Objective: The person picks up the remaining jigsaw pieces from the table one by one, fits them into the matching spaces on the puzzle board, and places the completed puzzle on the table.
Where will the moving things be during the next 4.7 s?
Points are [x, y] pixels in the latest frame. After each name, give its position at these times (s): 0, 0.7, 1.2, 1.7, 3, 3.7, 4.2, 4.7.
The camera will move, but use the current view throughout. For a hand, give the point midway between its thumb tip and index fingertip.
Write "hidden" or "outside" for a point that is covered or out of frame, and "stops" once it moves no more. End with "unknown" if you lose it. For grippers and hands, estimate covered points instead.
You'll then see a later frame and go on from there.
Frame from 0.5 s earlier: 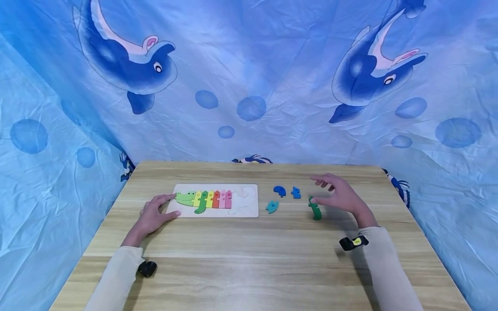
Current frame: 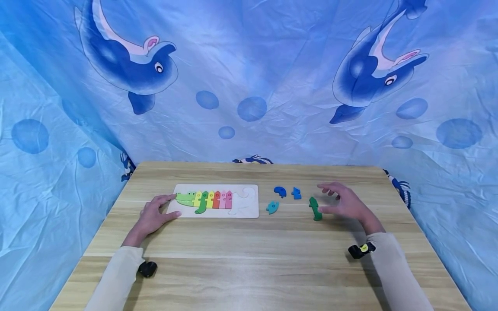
dark green leg puzzle piece: [315, 208] [315, 208] [315, 209] [316, 208] [302, 197] [283, 190] [267, 187] [255, 187]
right hand: [316, 199] [313, 207] [311, 209] [311, 209] [297, 199] [278, 191] [262, 188] [249, 190]

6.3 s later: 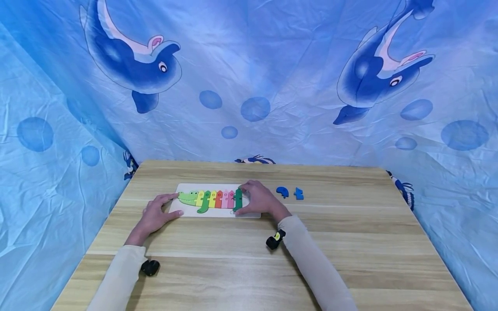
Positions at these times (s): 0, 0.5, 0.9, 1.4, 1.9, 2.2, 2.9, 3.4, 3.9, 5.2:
right hand: [232, 202] [231, 203] [231, 204] [230, 204] [231, 201] [238, 190] [270, 182] [293, 183] [297, 191] [295, 196]

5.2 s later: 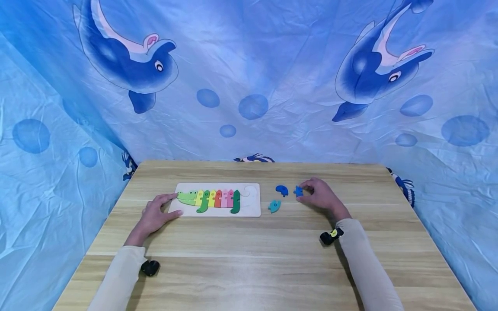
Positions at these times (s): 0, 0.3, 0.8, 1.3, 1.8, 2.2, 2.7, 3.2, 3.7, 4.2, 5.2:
small blue tabbed puzzle piece: [299, 192] [299, 192] [294, 188] [279, 186] [262, 188] [253, 190] [247, 193] [244, 196] stops
right hand: [295, 194] [295, 195] [289, 191] [274, 190] [258, 191] [247, 194] [240, 197] [238, 201] stops

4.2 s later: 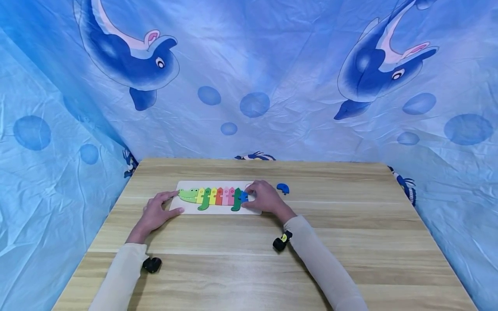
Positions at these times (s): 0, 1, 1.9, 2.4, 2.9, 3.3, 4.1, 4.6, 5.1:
right hand: [238, 201] [238, 201] [254, 189] [269, 190] [272, 199] [270, 204] stops

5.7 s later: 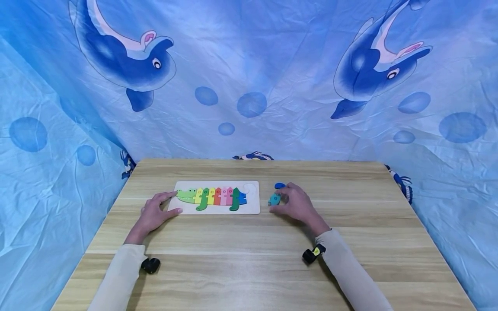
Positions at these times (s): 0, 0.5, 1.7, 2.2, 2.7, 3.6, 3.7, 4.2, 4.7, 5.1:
teal puzzle piece: [275, 200] [273, 195] [256, 191] [252, 192] stops
right hand: [268, 203] [267, 197] [250, 194] [245, 196] [244, 196] [243, 198] [243, 198] [243, 198] [244, 199] [247, 194]

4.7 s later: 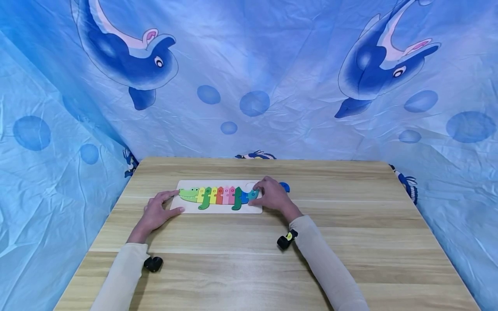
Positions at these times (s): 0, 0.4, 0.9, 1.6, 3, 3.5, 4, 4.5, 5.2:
dark blue curved tail puzzle piece: [285, 187] [285, 187] [285, 187] [285, 187] [284, 186] [284, 186] [283, 183] [276, 179] [260, 176]
right hand: [246, 198] [249, 193] [264, 181] [284, 180] [280, 189] [280, 190] [280, 188] [272, 183] [257, 180]

